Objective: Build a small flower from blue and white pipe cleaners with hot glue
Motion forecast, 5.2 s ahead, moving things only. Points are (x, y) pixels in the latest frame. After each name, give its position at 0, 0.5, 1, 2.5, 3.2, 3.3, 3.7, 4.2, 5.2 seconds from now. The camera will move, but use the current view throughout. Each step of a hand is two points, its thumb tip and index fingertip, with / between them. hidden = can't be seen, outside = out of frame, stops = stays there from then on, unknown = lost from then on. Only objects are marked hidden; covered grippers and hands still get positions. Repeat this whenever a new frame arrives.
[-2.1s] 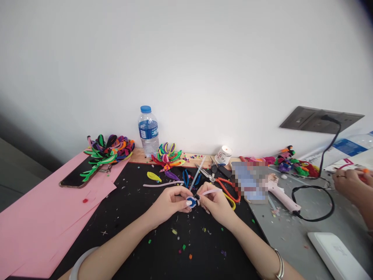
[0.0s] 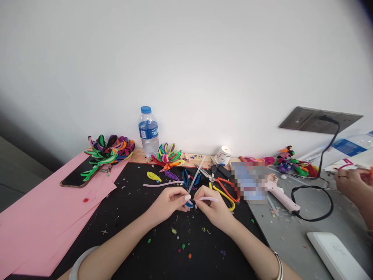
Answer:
blue and white pipe cleaner coil: (190, 203) (189, 203) (190, 201) (192, 198) (192, 197) (192, 198) (191, 199) (191, 196) (194, 193)
left hand: (191, 197)/(191, 202) (189, 194)/(190, 201) (192, 208)/(191, 197) (188, 197)/(182, 202) (189, 199)/(185, 202) (190, 201)/(183, 203) (189, 196)/(187, 201) (189, 194)/(188, 199) (178, 183)/(176, 187)
right hand: (196, 200)/(198, 205) (196, 199)/(199, 204) (197, 196)/(200, 202) (199, 192)/(201, 198) (199, 192)/(202, 197) (198, 191)/(202, 197) (198, 194)/(200, 200) (194, 199)/(194, 194) (196, 194)/(198, 188)

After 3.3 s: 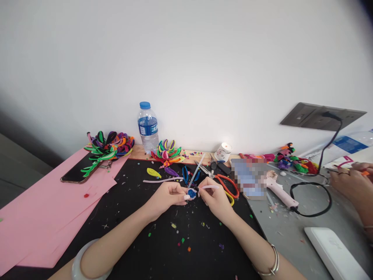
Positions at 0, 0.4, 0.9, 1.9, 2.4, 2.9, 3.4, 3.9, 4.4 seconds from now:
left hand: (189, 197)/(183, 199) (188, 192)/(187, 197) (189, 190)/(188, 195) (178, 179)/(176, 183) (171, 174)/(170, 185) (176, 178)/(172, 178) (185, 187)/(184, 193) (182, 181)/(179, 189) (185, 187)/(182, 184)
right hand: (198, 187)/(201, 193) (198, 190)/(200, 196) (194, 194)/(194, 190) (196, 190)/(197, 184) (195, 190)/(197, 186) stops

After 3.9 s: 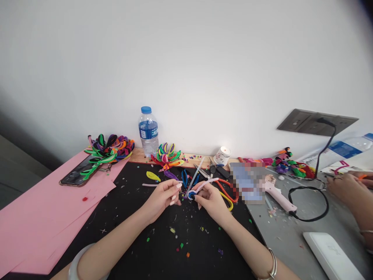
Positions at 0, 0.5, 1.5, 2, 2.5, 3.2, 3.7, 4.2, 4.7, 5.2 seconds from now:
blue and white pipe cleaner coil: (191, 194) (191, 194) (191, 195) (190, 197) (189, 200) (183, 188) (180, 184) (181, 187) (184, 192) (185, 194)
pink hot glue gun: (276, 193) (276, 193) (276, 193) (276, 193) (276, 193) (274, 189) (277, 179) (253, 183) (215, 191) (215, 190)
left hand: (181, 185)/(179, 193) (184, 191)/(182, 188) (177, 183)/(179, 176) (189, 200)/(189, 188) (190, 200)/(189, 195) (183, 187)/(181, 183) (179, 183)/(178, 180) (181, 185)/(179, 181) (184, 190)/(183, 187) (185, 192)/(184, 189)
right hand: (193, 196)/(195, 191) (193, 197)/(195, 191) (193, 197)/(195, 192) (191, 200)/(193, 192) (195, 193)/(198, 193) (271, 189)/(272, 183) (275, 184)/(281, 179) unknown

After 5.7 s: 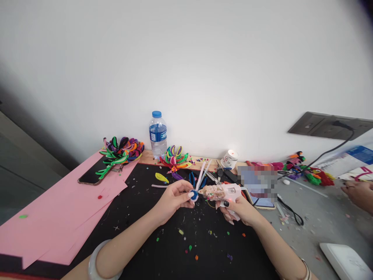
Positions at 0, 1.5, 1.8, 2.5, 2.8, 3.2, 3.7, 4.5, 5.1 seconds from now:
pink hot glue gun: (224, 194) (232, 187) (246, 174) (279, 184) (279, 183) (286, 191) stops
right hand: (223, 202)/(219, 206) (226, 192)/(220, 191) (241, 179)/(240, 175) (277, 185)/(282, 187) (270, 178)/(277, 173) (205, 187)/(205, 185) (205, 191)/(204, 191) (203, 192)/(201, 192) (204, 195)/(203, 197)

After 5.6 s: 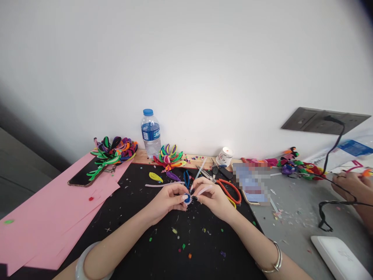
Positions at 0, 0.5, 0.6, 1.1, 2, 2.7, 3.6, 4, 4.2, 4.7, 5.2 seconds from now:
blue and white pipe cleaner coil: (188, 199) (187, 195) (186, 194) (185, 192) (185, 190) (183, 187) (187, 193) (188, 194) (188, 194) (188, 193) (189, 190)
left hand: (189, 196)/(189, 195) (187, 192)/(187, 192) (186, 191)/(187, 190) (184, 190)/(185, 187) (185, 190)/(186, 184) (184, 188)/(183, 181) (186, 192)/(185, 184) (188, 194)/(186, 187) (188, 195)/(186, 187) (187, 194)/(186, 186) (185, 191)/(187, 185)
right hand: (195, 195)/(194, 198) (197, 190)/(196, 193) (197, 190)/(196, 194) (196, 194)/(194, 199) (196, 195)/(192, 199) (196, 194)/(188, 190) (190, 199)/(191, 204) (189, 199)/(191, 204) (189, 199)/(191, 204) (189, 197)/(191, 201) (190, 195)/(192, 199)

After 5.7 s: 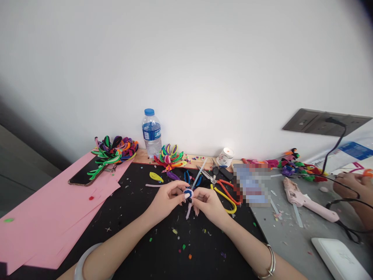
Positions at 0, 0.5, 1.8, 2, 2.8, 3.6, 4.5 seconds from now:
left hand: (188, 195)/(189, 187) (186, 192)/(187, 186) (190, 198)/(188, 193) (191, 199)/(189, 194) (190, 199)/(188, 195) (189, 196)/(187, 193) (185, 188)/(182, 186)
right hand: (189, 199)/(192, 202) (197, 189)/(195, 189) (200, 187)/(200, 191) (200, 187)/(200, 190) (201, 188)/(201, 190) (209, 177)/(206, 177) unknown

